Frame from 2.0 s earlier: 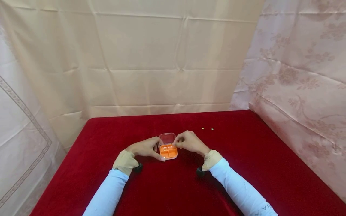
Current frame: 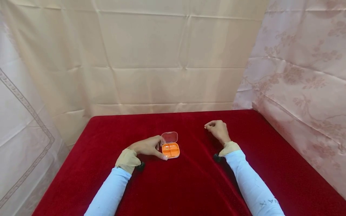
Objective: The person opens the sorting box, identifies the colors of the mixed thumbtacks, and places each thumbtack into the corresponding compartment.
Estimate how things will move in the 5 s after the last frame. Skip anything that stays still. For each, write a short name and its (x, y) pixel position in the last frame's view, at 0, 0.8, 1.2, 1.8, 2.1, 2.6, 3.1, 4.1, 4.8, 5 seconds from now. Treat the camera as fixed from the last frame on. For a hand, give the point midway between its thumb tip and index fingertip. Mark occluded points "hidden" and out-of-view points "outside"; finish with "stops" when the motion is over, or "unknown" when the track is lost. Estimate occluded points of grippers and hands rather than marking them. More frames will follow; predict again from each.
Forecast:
yellow thumbtack: (205, 128) (204, 128) (204, 128) (205, 123) (207, 120) (206, 122) (201, 127) (196, 130) (192, 133) (190, 133)
right hand: (206, 126) (206, 128) (205, 128) (205, 124) (209, 122) (207, 124) (203, 127) (197, 130) (193, 132) (191, 133)

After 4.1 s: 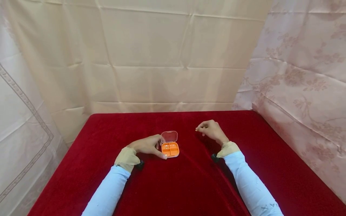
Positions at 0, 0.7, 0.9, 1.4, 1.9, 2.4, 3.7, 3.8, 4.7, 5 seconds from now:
yellow thumbtack: (196, 130) (192, 132) (190, 133) (188, 135) (185, 136) (183, 138) (178, 142) (178, 142) (174, 144) (174, 145)
right hand: (198, 130) (193, 132) (191, 133) (188, 134) (186, 135) (184, 137) (179, 141) (179, 141) (175, 144) (174, 145)

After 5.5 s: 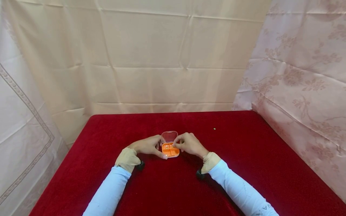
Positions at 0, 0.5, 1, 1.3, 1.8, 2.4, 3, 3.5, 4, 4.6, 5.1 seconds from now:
right hand: (174, 146) (174, 145) (179, 142) (182, 139) (188, 133) (200, 128) (207, 126) (215, 125) (216, 128) stops

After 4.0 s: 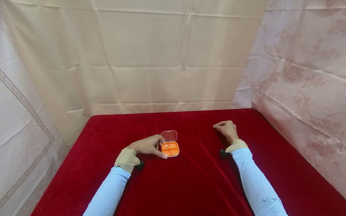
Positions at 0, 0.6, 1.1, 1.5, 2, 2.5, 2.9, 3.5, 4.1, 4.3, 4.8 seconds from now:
green thumbtack: (214, 127) (213, 128) (215, 128) (215, 121) (216, 119) (209, 125) (206, 127) (202, 129) (198, 131) (197, 132) (196, 132)
right hand: (215, 126) (215, 128) (216, 128) (216, 122) (217, 120) (211, 127) (208, 128) (203, 129) (200, 131) (199, 132) (197, 132)

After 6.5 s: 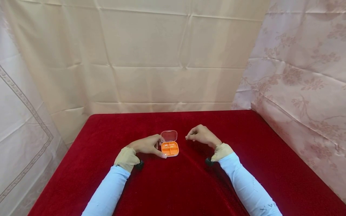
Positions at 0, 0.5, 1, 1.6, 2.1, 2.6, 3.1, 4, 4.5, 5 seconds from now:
green thumbtack: (187, 139) (184, 140) (182, 141) (179, 144) (176, 147) (175, 150) (174, 152) stops
right hand: (187, 138) (185, 140) (183, 141) (180, 144) (177, 147) (175, 150) (175, 152) (176, 151) (177, 145) (177, 132)

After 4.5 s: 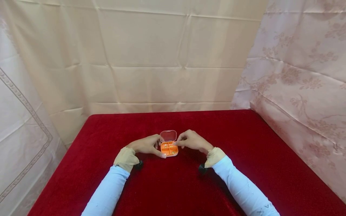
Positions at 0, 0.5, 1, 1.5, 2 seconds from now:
right hand: (176, 145) (176, 132) (175, 135) (176, 140) (176, 145)

